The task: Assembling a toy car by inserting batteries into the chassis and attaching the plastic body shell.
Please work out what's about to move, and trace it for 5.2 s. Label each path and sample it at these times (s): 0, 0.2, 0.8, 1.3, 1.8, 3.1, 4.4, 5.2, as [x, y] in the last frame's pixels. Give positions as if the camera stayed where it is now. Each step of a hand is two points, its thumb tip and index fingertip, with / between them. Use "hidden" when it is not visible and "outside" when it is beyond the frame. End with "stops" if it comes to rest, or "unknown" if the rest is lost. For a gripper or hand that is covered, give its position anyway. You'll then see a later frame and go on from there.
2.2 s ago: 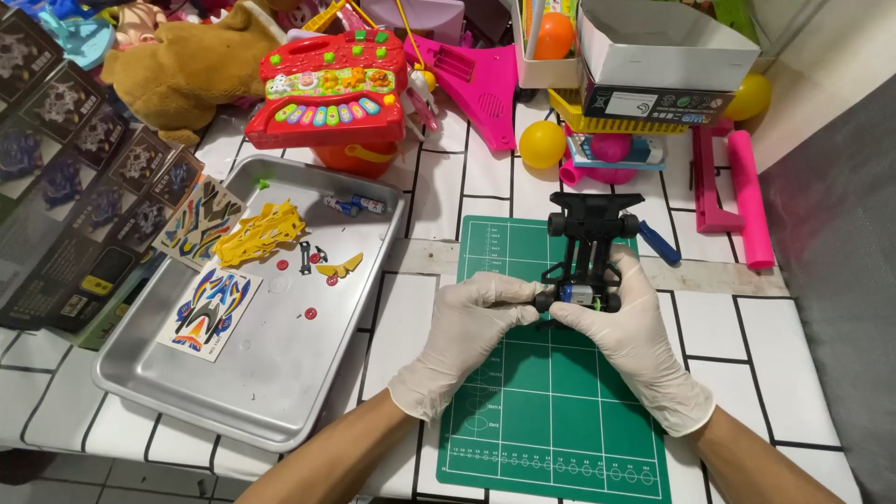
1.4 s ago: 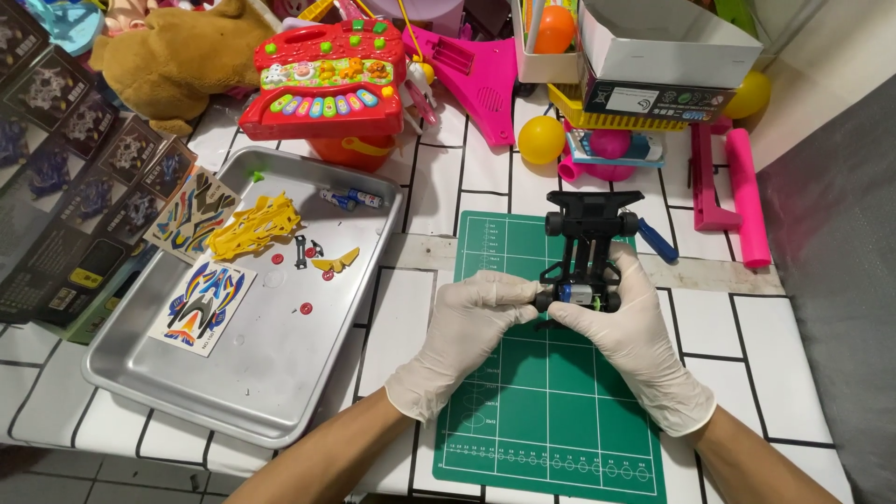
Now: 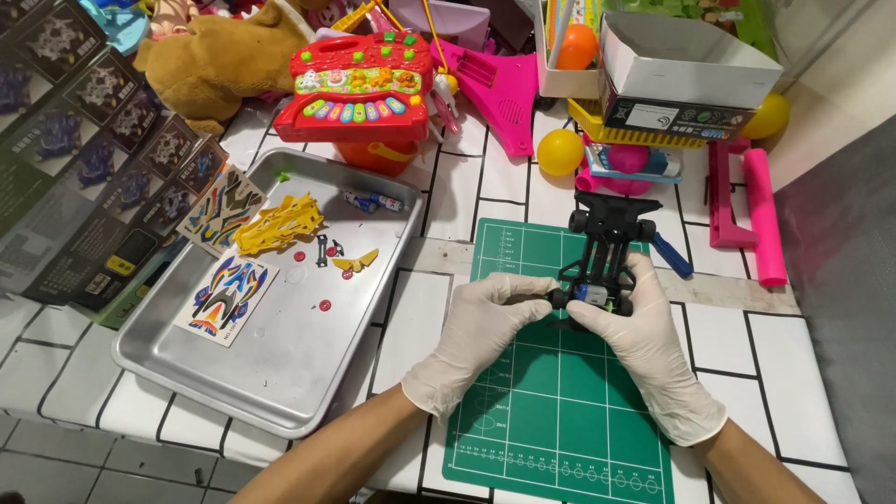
left hand: [552, 307]/[547, 279] [551, 309]/[548, 281] [553, 308]/[551, 283] [555, 315]/[551, 290] [550, 317]/[549, 292] [549, 319]/[552, 301] [549, 314]/[549, 287] [557, 323]/[556, 290]

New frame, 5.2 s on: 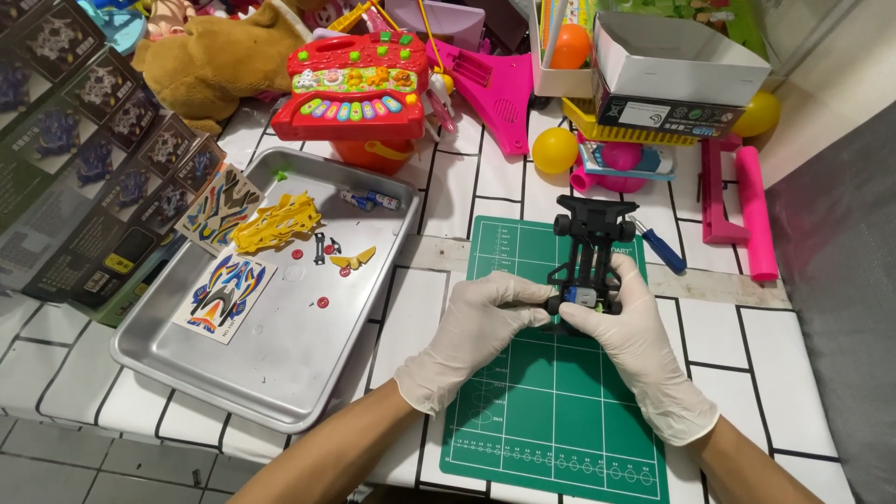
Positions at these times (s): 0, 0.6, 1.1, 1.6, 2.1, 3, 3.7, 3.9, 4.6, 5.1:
black toy car chassis: [589, 260] [592, 265] [597, 259] [595, 260] [596, 257] [580, 263] [563, 298] stops
left hand: [552, 319]/[551, 287] [554, 325]/[550, 294] [559, 317]/[553, 288] [559, 317]/[551, 289] [560, 314]/[554, 285] [559, 312]/[545, 270] [547, 324]/[540, 289] [554, 334]/[543, 292] [559, 341]/[546, 298] [559, 333]/[542, 296]
right hand: [553, 307]/[582, 263] [557, 313]/[586, 263] [560, 308]/[591, 261] [558, 309]/[589, 259] [559, 305]/[589, 260] [551, 310]/[574, 260] [593, 284]/[583, 266] [577, 302]/[563, 276] stops

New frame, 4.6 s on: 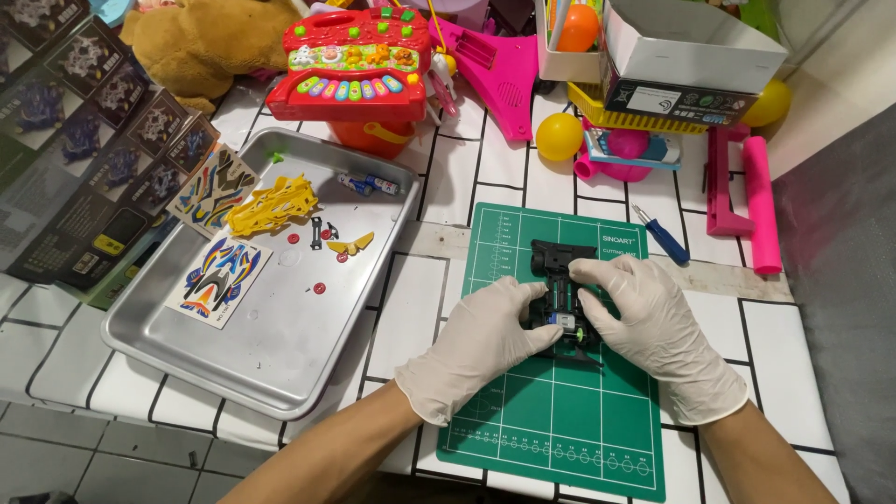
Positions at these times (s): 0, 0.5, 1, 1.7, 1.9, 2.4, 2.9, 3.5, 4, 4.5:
blue and white battery: [356, 185] [356, 185] [352, 186] [445, 226] [479, 241] [581, 286] [607, 270] [577, 288] [573, 287] [571, 282]
left hand: [560, 333]/[547, 289] [561, 325]/[543, 286] [375, 198]/[356, 171] [533, 251]/[514, 229] [588, 270]/[572, 253] [591, 267]/[582, 266] [574, 321]/[568, 274] [559, 339]/[566, 297] stops
right hand: [583, 287]/[569, 262] [583, 289]/[569, 265] [598, 276]/[585, 254] [608, 271]/[596, 249] [588, 289]/[593, 257] [572, 301]/[591, 249] [599, 301]/[610, 244] [576, 314]/[574, 271] [582, 314]/[573, 273] [579, 310]/[565, 275]

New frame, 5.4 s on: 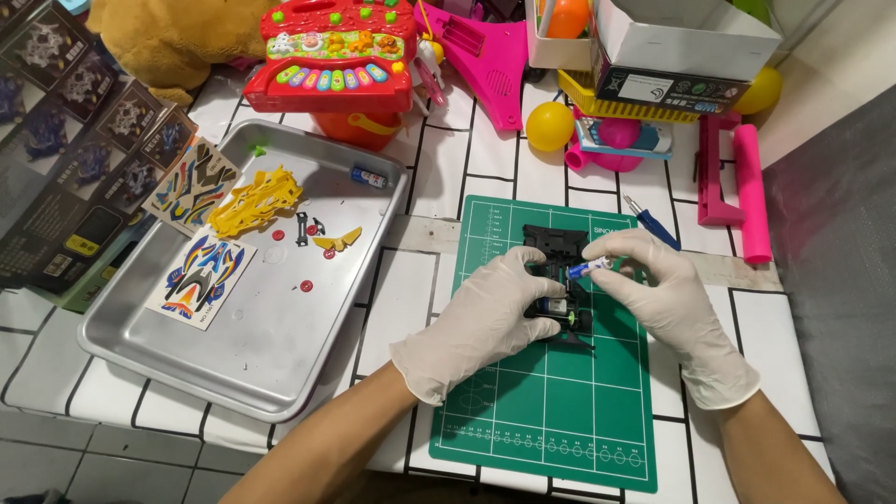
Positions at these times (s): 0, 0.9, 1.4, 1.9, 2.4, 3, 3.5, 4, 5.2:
blue and white battery: [588, 267] [571, 288] [566, 274] stops
left hand: [554, 329]/[560, 295] [552, 330]/[562, 295] [553, 331]/[559, 296] [550, 331]/[552, 300] [552, 330]/[548, 278] [553, 333]/[548, 272] [550, 310]/[543, 267] [507, 251]/[500, 226] [390, 177]/[378, 158]
right hand: [591, 273]/[584, 247] [583, 321]/[567, 279] [573, 300]/[563, 269] [572, 294]/[561, 270] [572, 294]/[559, 275] [588, 274]/[587, 262] [572, 286]/[573, 276] [573, 280]/[576, 272] [580, 275]/[581, 272]

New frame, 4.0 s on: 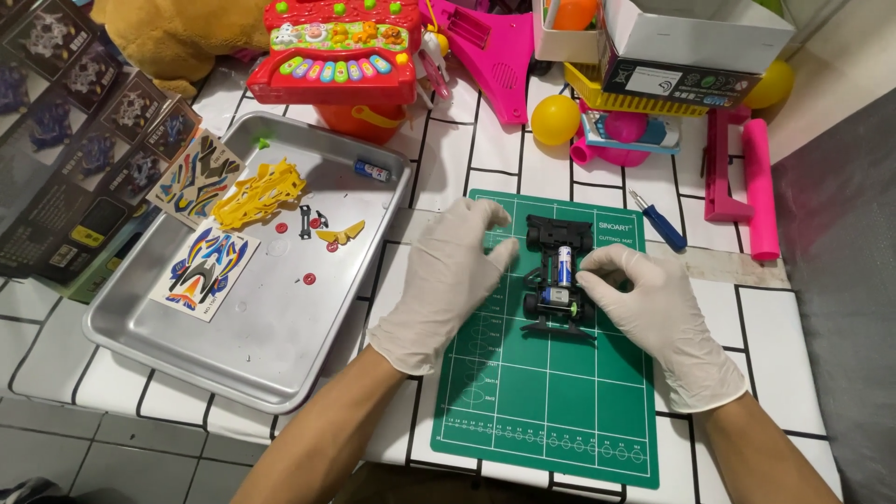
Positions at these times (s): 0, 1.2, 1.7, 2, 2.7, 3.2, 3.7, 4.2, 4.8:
blue and white battery: [372, 171] hidden [395, 168] [507, 216] [574, 258] [559, 263] stops
left hand: [511, 245]/[504, 220] [394, 170]/[382, 151] [374, 153]/[382, 140] [495, 192]/[501, 184] [551, 277]/[542, 243] [546, 314]/[552, 282] [546, 317]/[554, 283] [546, 321]/[546, 268] [543, 320]/[545, 271]
right hand: [578, 275]/[581, 268] [584, 270]/[586, 267] [591, 265]/[590, 252] [598, 263]/[593, 243] [582, 268]/[577, 248] [566, 275]/[558, 260] [562, 275]/[555, 266] [559, 276]/[552, 275] [559, 274]/[549, 273]

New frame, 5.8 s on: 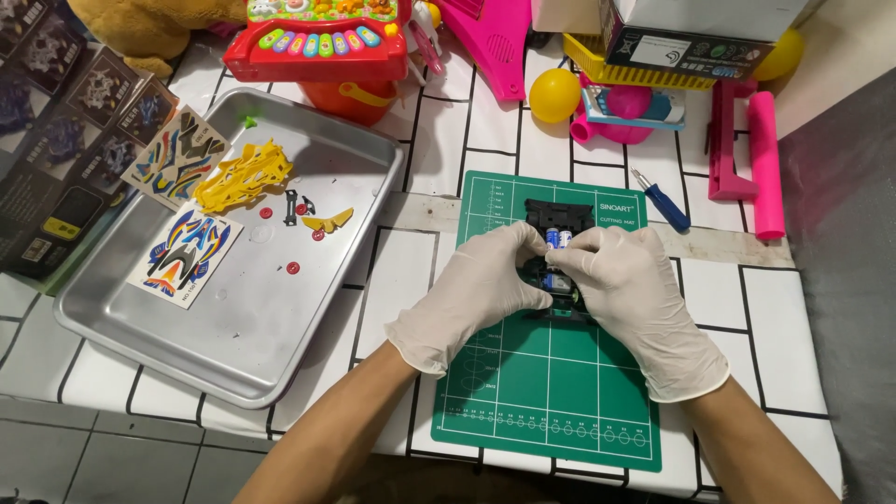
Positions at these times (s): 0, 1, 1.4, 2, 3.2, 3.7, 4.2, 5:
black toy car chassis: [557, 262] [558, 262] [572, 246] [584, 249] [578, 252] stops
blue and white battery: [566, 242] [566, 242] [589, 244] [603, 247] [587, 249] stops
blue and white battery: [552, 246] [551, 250] [571, 240] [580, 247] [571, 249] stops
left hand: [546, 308]/[544, 253] [557, 267]/[536, 233] [580, 259]/[540, 214] [588, 264]/[582, 237] [581, 266]/[570, 255] [583, 268]/[570, 245] [572, 266]/[555, 242] [572, 269]/[558, 246]
right hand: [557, 254]/[552, 258] [560, 275]/[588, 240] [568, 266]/[605, 217] [577, 271]/[634, 229] [575, 277]/[620, 245] [566, 283]/[582, 259] stops

